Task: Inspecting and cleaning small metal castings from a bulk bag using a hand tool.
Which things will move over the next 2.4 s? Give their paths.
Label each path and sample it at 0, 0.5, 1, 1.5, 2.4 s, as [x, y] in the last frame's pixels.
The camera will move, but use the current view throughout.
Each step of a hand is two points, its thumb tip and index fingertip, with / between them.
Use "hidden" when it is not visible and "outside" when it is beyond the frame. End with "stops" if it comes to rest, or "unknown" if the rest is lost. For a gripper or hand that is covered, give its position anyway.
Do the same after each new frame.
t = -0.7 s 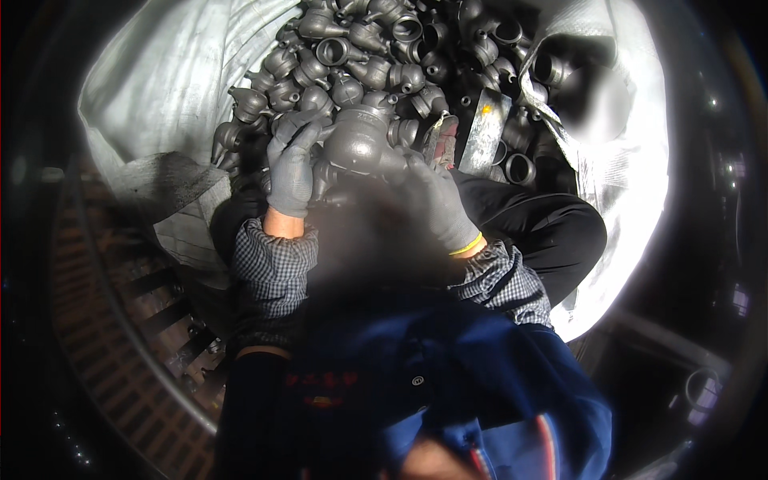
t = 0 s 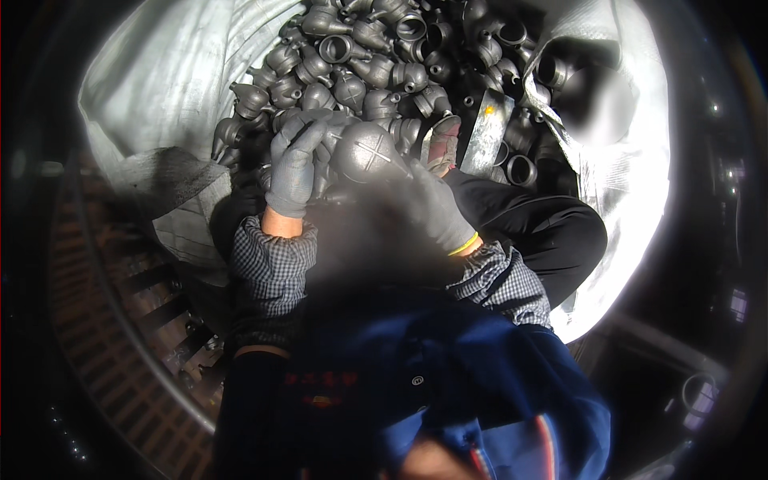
rounded gray metal casting: [364, 152] [276, 142] [92, 307] hidden hidden
left hand: [325, 124]/[332, 112] [225, 156]/[244, 150] [84, 316]/[82, 316] [120, 150]/[118, 125] [276, 123]/[261, 123]
right hand: [421, 170]/[406, 190] [407, 178]/[398, 189] [388, 199]/[381, 189] [387, 200]/[374, 191] [392, 187]/[378, 179]

